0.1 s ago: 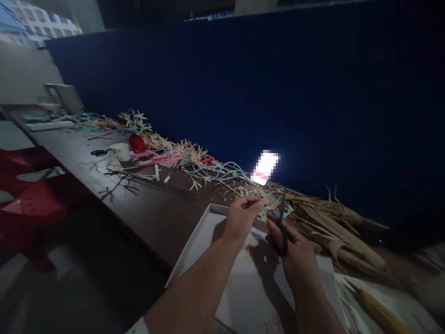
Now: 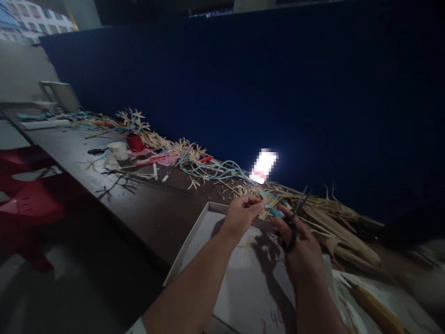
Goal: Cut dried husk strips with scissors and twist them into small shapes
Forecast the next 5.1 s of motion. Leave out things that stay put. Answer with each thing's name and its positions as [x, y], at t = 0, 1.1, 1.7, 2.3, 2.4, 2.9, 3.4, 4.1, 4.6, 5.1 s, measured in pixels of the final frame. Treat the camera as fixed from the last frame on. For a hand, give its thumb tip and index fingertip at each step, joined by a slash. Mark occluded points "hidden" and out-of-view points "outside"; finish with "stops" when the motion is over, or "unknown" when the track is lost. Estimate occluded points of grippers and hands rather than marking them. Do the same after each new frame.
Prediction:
black-handled scissors: [294, 218] [293, 219] [280, 220] [272, 225] [270, 224] [268, 225] [269, 224] [286, 219] [303, 215] [310, 220]
small dried husk piece: [264, 205] [273, 215] [267, 191] [262, 194] [261, 194] [262, 196] [263, 196] [267, 199] [280, 217] [284, 225]
left hand: [265, 204]/[263, 204] [273, 209]/[268, 212] [267, 190]/[266, 192] [262, 190]/[257, 189] [262, 191]/[257, 190] [265, 192]/[260, 193] [265, 193]/[259, 194] [266, 194]/[264, 194] [279, 218]/[278, 217] [287, 226]/[282, 225]
right hand: [276, 219]/[280, 207] [276, 219]/[281, 206] [273, 217]/[267, 212] [263, 226]/[258, 216] [261, 226]/[257, 217] [259, 226]/[256, 218] [258, 229]/[256, 220] [273, 218]/[271, 212] [286, 217]/[293, 203] [291, 216]/[295, 206]

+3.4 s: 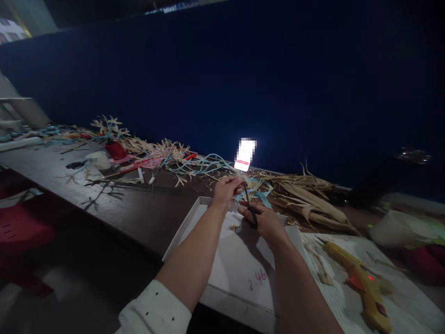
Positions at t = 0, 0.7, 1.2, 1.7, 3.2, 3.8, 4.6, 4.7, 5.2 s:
black-handled scissors: [249, 204] [263, 197] [278, 191] [283, 194] [261, 199] [254, 201] stops
small dried husk piece: [243, 181] [246, 183] [259, 197] [262, 202] [251, 187] stops
left hand: [243, 177]/[240, 179] [245, 178]/[244, 179] [258, 197]/[257, 197] [264, 202]/[261, 203] [252, 184]/[250, 187] stops
right hand: [239, 210]/[239, 203] [251, 198]/[252, 194] [263, 194]/[269, 183] [266, 193]/[271, 185] [253, 196]/[251, 193] [244, 201]/[243, 197] stops

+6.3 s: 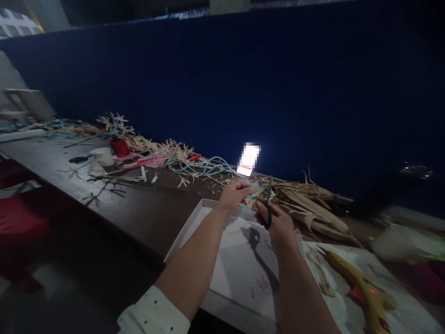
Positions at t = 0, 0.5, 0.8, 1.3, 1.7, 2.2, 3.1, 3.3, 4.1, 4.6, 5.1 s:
black-handled scissors: [268, 203] [257, 206] [257, 206] [255, 206] [253, 206] [254, 206] [254, 206] [255, 206] [253, 207] [256, 206] [278, 207]
small dried husk piece: [254, 189] [249, 184] [250, 185] [250, 185] [246, 182] [246, 182] [246, 182] [246, 182] [244, 183] [244, 184] [247, 188]
left hand: [255, 187]/[253, 189] [248, 185]/[248, 185] [249, 186]/[248, 187] [249, 185]/[248, 187] [245, 181]/[244, 184] [245, 183]/[244, 185] [245, 183]/[244, 185] [245, 183]/[244, 185] [244, 181]/[242, 184] [243, 180]/[241, 184] [249, 184]/[247, 186]
right hand: [257, 203]/[256, 199] [248, 208]/[247, 203] [247, 208]/[247, 203] [246, 209]/[246, 206] [244, 210]/[244, 207] [245, 211]/[245, 206] [245, 211]/[245, 207] [245, 210]/[245, 207] [244, 214]/[243, 210] [248, 209]/[248, 206] [267, 200]/[267, 200]

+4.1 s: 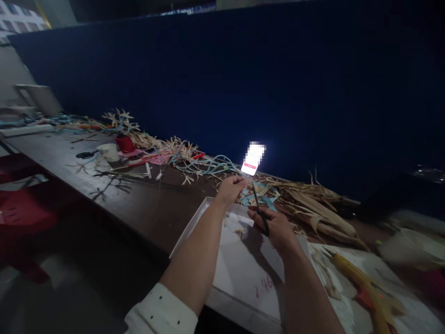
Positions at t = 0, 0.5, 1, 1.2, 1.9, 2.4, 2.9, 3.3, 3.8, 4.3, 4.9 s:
black-handled scissors: [258, 207] [262, 205] [284, 208] [298, 208] [306, 209] [303, 206] [301, 207] [301, 207] [291, 205] [283, 202] [309, 214]
small dried husk piece: [249, 182] [249, 183] [253, 187] [252, 191] hidden hidden hidden hidden hidden hidden hidden
short pale husk scrap: hidden hidden hidden hidden hidden hidden hidden [237, 176] [256, 176] [266, 199] hidden
left hand: [250, 180]/[247, 183] [249, 179]/[246, 183] [255, 183]/[253, 185] [251, 194]/[250, 197] [241, 190]/[240, 191] [246, 182]/[242, 177] [237, 184]/[232, 177] [241, 175]/[239, 173] [261, 174]/[254, 174] [268, 200]/[260, 198] unknown
right hand: [249, 213]/[248, 209] [253, 209]/[253, 205] [273, 200]/[273, 200] [287, 199]/[286, 200] [298, 199]/[291, 201] [292, 199]/[288, 200] [291, 199]/[286, 201] [289, 199]/[286, 201] [281, 199]/[278, 197] [269, 202]/[271, 191] [297, 202]/[296, 202]

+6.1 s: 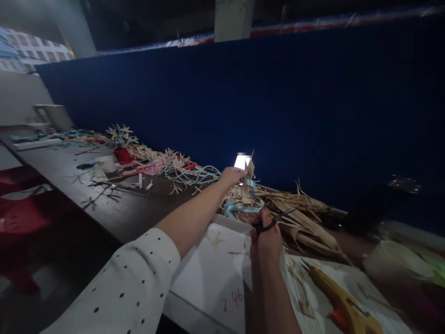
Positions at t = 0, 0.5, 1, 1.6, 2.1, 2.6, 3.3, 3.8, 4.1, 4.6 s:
black-handled scissors: [276, 219] [271, 216] [260, 210] [254, 212] [256, 211] [257, 211] [262, 208] [255, 209] [262, 210] [253, 209]
wide dried husk leaf: [250, 171] [242, 170] [239, 202] [233, 206] [230, 206] [232, 207] [224, 198] [228, 204] [224, 199] [231, 209]
left hand: [247, 174]/[245, 177] [240, 169]/[239, 169] [238, 193]/[239, 197] [229, 198]/[231, 200] [238, 208]/[237, 203] [238, 208]/[239, 207] [231, 201]/[231, 199] [234, 203]/[232, 204] [229, 197]/[229, 198] [236, 210]/[240, 206]
right hand: [264, 211]/[264, 211] [258, 210]/[262, 208] [245, 210]/[250, 202] [239, 214]/[245, 203] [241, 214]/[247, 203] [243, 210]/[247, 204] [243, 211]/[253, 199] [239, 212]/[248, 202] [245, 210]/[255, 202] [238, 214]/[245, 202]

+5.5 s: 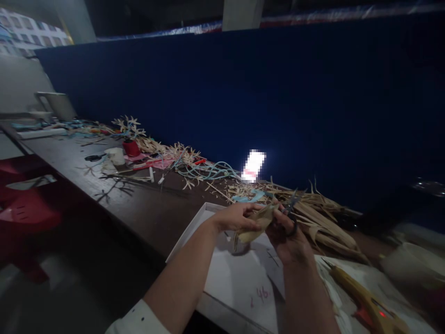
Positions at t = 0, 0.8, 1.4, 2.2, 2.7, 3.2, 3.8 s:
black-handled scissors: [289, 213] [288, 210] [285, 210] [275, 210] [274, 210] [274, 212] [263, 213]
wide dried husk leaf: [258, 224] [251, 205] [253, 209] [260, 200] [251, 201] [251, 203] [235, 187]
left hand: [263, 228]/[269, 210] [252, 207]/[258, 210] [257, 201]/[257, 209] [262, 209]/[259, 207] [261, 210]/[259, 205] [258, 205]/[255, 206] [241, 188]/[239, 189]
right hand: [275, 211]/[276, 205] [270, 209]/[276, 199] [268, 206]/[271, 200] [258, 214]/[267, 201] [258, 214]/[267, 203] [258, 212]/[267, 203] [252, 212]/[251, 207]

